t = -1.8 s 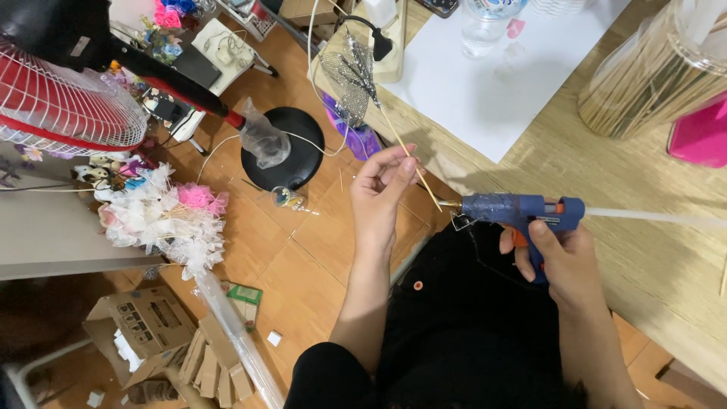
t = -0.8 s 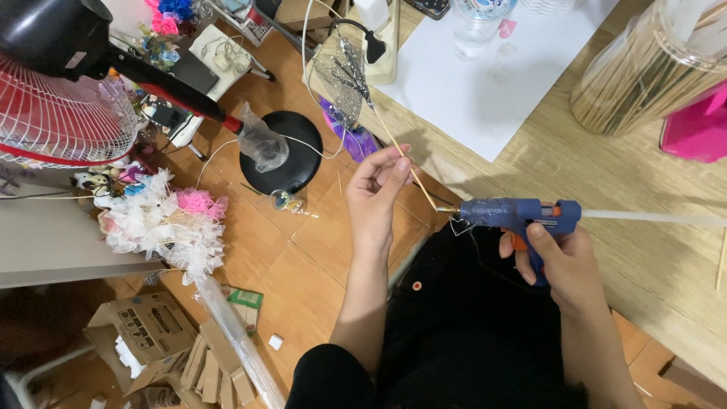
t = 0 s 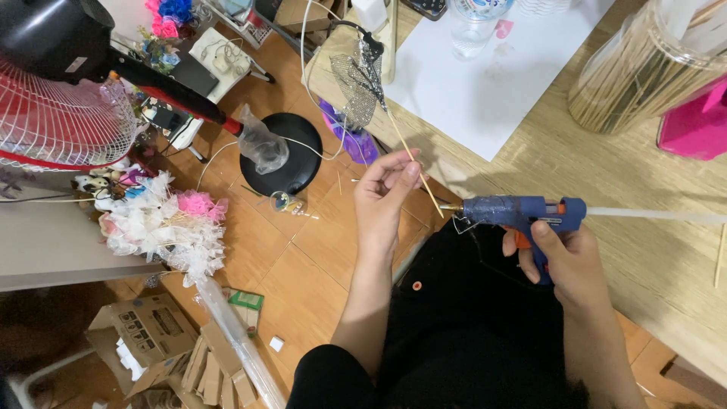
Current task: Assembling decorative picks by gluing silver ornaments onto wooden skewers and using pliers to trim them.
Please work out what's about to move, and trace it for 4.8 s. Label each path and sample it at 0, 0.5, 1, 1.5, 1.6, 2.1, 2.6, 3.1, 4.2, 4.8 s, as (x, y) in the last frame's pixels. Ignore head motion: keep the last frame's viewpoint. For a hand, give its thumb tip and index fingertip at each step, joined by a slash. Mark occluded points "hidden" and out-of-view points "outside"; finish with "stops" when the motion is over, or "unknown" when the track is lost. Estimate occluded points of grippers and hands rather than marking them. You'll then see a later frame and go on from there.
blue hot glue gun: (526, 215) (530, 215) (531, 215) (550, 153) (536, 125) (514, 119) (507, 126) stops
wooden skewer with silver-speckled black mesh ornament: (386, 109) (393, 111) (401, 114) (373, 109) (368, 113) (407, 122) (573, 155) (568, 155) (570, 165) (545, 163)
short wooden stick: (719, 256) (719, 256) (719, 256) (719, 256) (719, 256) (719, 256) (692, 245) (650, 296) (687, 261) (686, 272)
left hand: (416, 168)/(412, 154) (422, 171)/(419, 158) (426, 175)/(425, 159) (408, 171)/(408, 155) (404, 169)/(405, 155) (439, 179)/(434, 163) (599, 213)/(593, 206) (608, 212)/(598, 207) (613, 211)/(606, 207) (593, 214)/(584, 210)
right hand: (536, 221)/(511, 217) (539, 222)/(513, 213) (539, 224)/(512, 216) (553, 165)/(543, 167) (538, 143)/(521, 137) (531, 147)/(540, 126) (684, 254)/(699, 263) (672, 263)/(678, 256) (673, 261)/(675, 264) (655, 278)/(660, 272)

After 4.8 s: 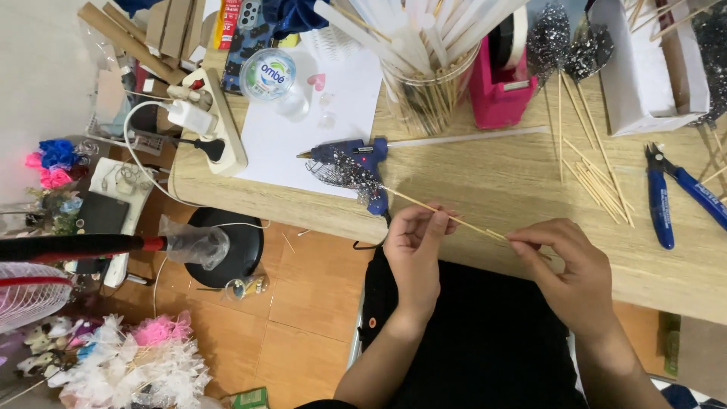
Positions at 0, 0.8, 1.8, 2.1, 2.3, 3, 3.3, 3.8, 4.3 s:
wooden skewer with silver-speckled black mesh ornament: (385, 189) (342, 216) (340, 209) (347, 209) (342, 199) (331, 201) (338, 204) (361, 192) (370, 193)
short wooden stick: (513, 242) (475, 251) (482, 257) (483, 260) (475, 252) (465, 250) (471, 251) (484, 245) (474, 238)
left hand: (441, 214)/(434, 214) (401, 228)/(394, 228) (428, 229)/(423, 220) (433, 229)/(432, 221) (426, 223)/(428, 213) (425, 225)/(422, 227) (431, 228)/(426, 234) (444, 221)/(441, 224) (454, 219)/(450, 224)
right hand: (513, 245)/(513, 239) (483, 248)/(474, 241) (494, 254)/(484, 245) (497, 254)/(489, 243) (491, 249)/(484, 236) (488, 244)/(479, 238) (493, 248)/(485, 241) (502, 246)/(495, 240) (476, 228)/(484, 227)

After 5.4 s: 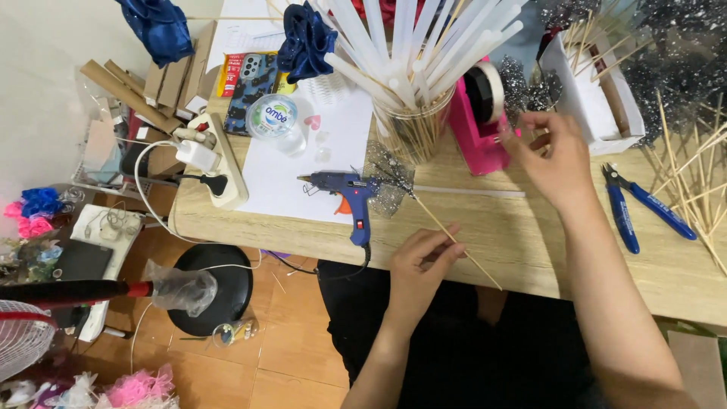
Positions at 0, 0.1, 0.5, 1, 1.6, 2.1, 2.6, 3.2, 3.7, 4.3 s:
wooden skewer with silver-speckled black mesh ornament: (418, 200) (422, 199) (426, 201) (409, 196) (404, 194) (400, 191) (403, 190) (405, 192) stops
left hand: (466, 247)/(460, 225) (468, 246)/(465, 226) (470, 244)/(466, 232) (456, 234)/(453, 221) (454, 233)/(450, 215) stops
right hand: (501, 140)/(524, 124) (511, 125)/(517, 124) (506, 119)/(505, 127) (512, 140)/(510, 147) (513, 152)/(515, 159) (499, 162)/(496, 163) (509, 154)/(509, 158) (509, 144)/(510, 160) (504, 146)/(510, 165) (495, 155)/(503, 171)

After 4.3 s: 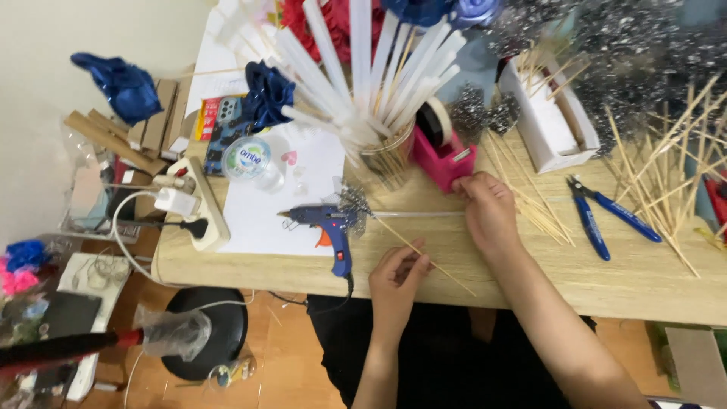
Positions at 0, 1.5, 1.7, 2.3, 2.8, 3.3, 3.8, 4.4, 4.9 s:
wooden skewer with silver-speckled black mesh ornament: (383, 224) (484, 194) (480, 196) (479, 202) (489, 185) (478, 184) (453, 199) (450, 188) (458, 192)
short wooden stick: (459, 284) (520, 312) (518, 306) (529, 305) (540, 304) (548, 298) hidden hidden (538, 290)
left hand: (428, 257)/(421, 239) (508, 272)/(499, 241) (508, 268)/(498, 244) (515, 258)/(512, 243) (530, 265)/(528, 244) (528, 258)/(526, 231) (525, 253)/(517, 226) (519, 250)/(513, 248) (514, 250)/(508, 251)
right hand: (461, 178)/(471, 192) (514, 283)/(528, 293) (509, 279)/(529, 291) (516, 263)/(539, 274) (518, 271)/(541, 281) (529, 265)/(540, 280) (521, 262)/(538, 274) (514, 256)/(528, 273) (515, 259)/(521, 268)

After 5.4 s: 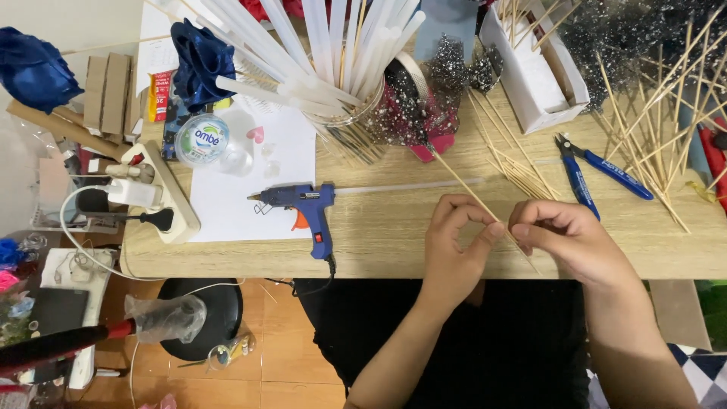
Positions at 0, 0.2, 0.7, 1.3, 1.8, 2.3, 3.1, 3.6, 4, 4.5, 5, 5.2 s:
wooden skewer with silver-speckled black mesh ornament: (440, 158) (442, 157) (451, 157) (466, 160) (481, 155) (449, 151) (462, 138) (484, 133) (463, 136) (461, 144) (456, 158) (466, 150)
short wooden stick: (527, 258) (522, 251) (532, 264) (532, 268) (527, 253) (523, 238) (544, 250) (551, 253) (566, 239) (549, 226) (535, 221) (532, 225)
left hand: (502, 223)/(495, 228) (502, 221)/(494, 224) (509, 226)/(502, 231) (519, 236)/(516, 233) (521, 230)/(516, 222) (502, 216)/(505, 218) (521, 213)/(522, 215) (538, 218)/(535, 218) (535, 209)/(532, 207) (529, 211)/(527, 212) (526, 214)/(527, 216) (528, 215)/(525, 218)
right hand: (512, 229)/(528, 249) (512, 235)/(529, 247) (523, 241)/(527, 242) (524, 242)/(533, 246) (518, 231)/(536, 240) (519, 231)/(523, 233) (526, 215)/(514, 227) (537, 217)/(526, 234) (502, 264)/(499, 263) (536, 220)/(563, 217) (536, 232)/(544, 228) (532, 235)/(543, 229)

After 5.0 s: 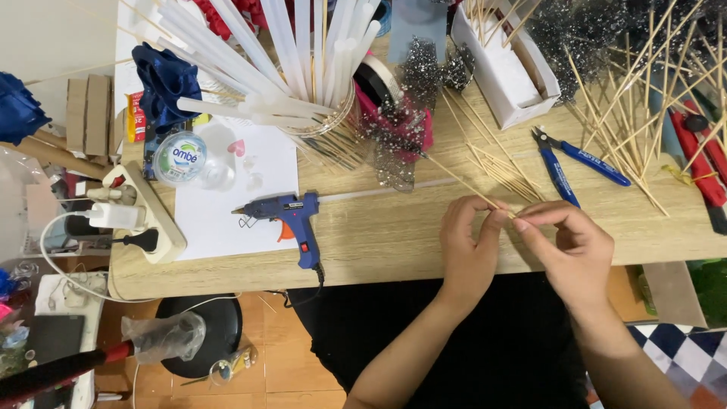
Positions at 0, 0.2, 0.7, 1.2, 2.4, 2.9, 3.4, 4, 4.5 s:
wooden skewer with silver-speckled black mesh ornament: (432, 159) (441, 150) (467, 157) (445, 144) (501, 131) (497, 124) (503, 128) (469, 135) (450, 134)
short wooden stick: (513, 216) (510, 220) (503, 231) (496, 241) (493, 226) (497, 223) (499, 228) stops
left hand: (503, 210)/(504, 212) (505, 211)/(502, 214) (497, 224)/(495, 222) (490, 217)/(491, 219) (495, 206)/(500, 203) (497, 201)/(512, 196) (508, 199)/(508, 182) (496, 204)/(492, 198) (492, 207)/(489, 205)
right hand: (516, 227)/(523, 222) (513, 229)/(522, 223) (504, 234)/(533, 201) (498, 229)/(509, 210) (488, 237)/(486, 234) (493, 234)/(486, 231) (493, 237)/(488, 232) (494, 239)/(490, 236) (504, 242)/(497, 239)

